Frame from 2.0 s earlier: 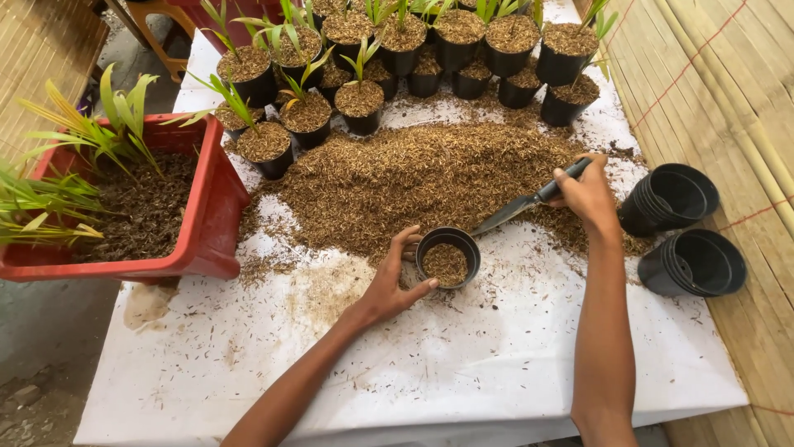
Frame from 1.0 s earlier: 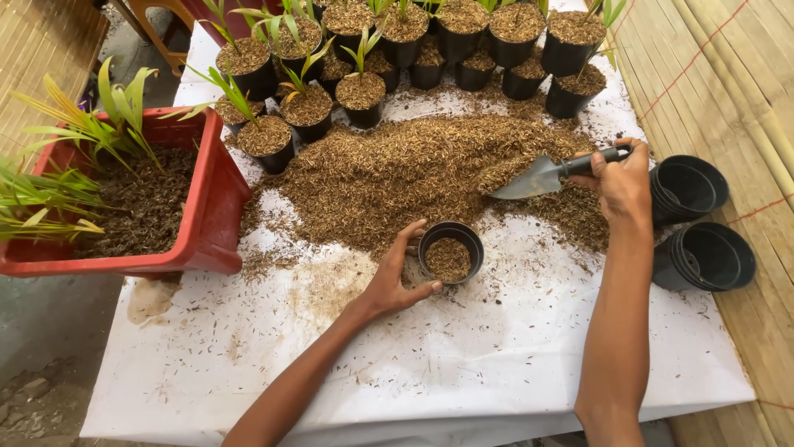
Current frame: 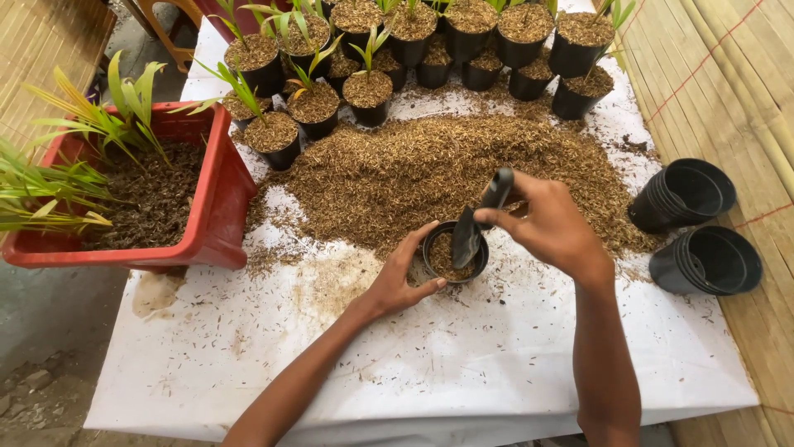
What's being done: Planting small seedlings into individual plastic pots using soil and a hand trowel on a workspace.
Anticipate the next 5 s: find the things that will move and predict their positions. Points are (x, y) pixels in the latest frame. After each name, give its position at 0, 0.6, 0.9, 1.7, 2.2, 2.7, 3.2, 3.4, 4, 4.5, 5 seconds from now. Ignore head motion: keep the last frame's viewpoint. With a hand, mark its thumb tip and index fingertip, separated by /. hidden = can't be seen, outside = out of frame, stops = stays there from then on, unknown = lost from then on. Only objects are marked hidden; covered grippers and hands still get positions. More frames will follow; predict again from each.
black hand trowel: (479, 217) (480, 216) (476, 219) (473, 214) (463, 222) (457, 224) (458, 218) (458, 223) (465, 221) (468, 216) (471, 212)
right hand: (483, 217)/(485, 203) (474, 215)/(482, 207) (471, 218)/(478, 213) (470, 210)/(476, 204) (459, 221)/(463, 215) (451, 226)/(458, 221) (452, 218)/(462, 212) (453, 229)/(460, 220) (457, 225)/(467, 218) (455, 211)/(471, 209) (464, 213)/(479, 211)

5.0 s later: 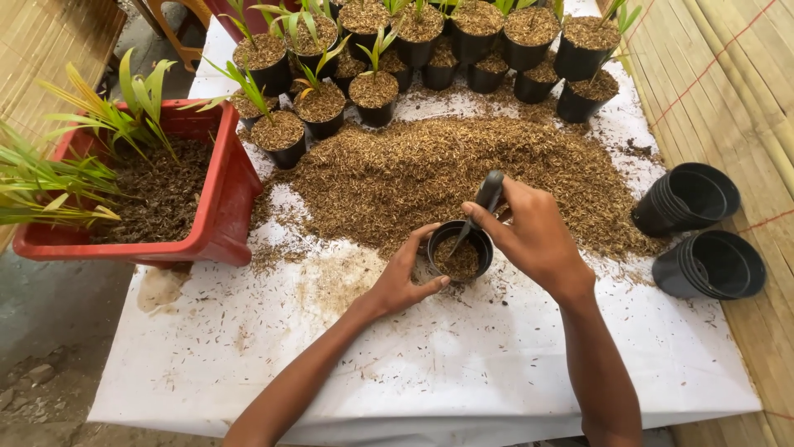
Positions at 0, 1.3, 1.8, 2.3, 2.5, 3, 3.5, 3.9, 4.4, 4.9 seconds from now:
black hand trowel: (476, 212) (479, 211) (476, 221) (487, 207) (479, 222) (481, 215) (493, 214) (500, 208) (554, 170) (554, 188)
right hand: (469, 213)/(483, 211) (466, 209)/(479, 204) (467, 226)/(477, 220) (472, 206)/(488, 204) (469, 227)/(480, 221) (471, 214)/(481, 213) (489, 211)/(494, 206) (495, 206)/(502, 196) (571, 146)/(599, 130) (576, 163)/(602, 149)

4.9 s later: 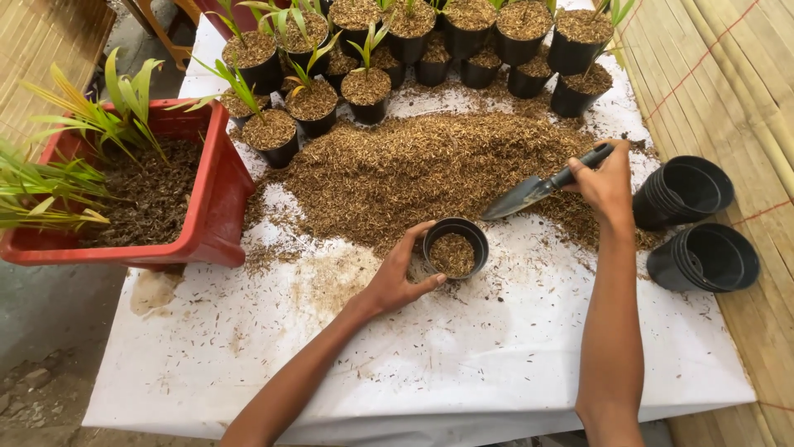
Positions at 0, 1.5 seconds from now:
black hand trowel: (548, 184) (498, 197)
right hand: (570, 158)/(595, 143) (509, 181)/(533, 151)

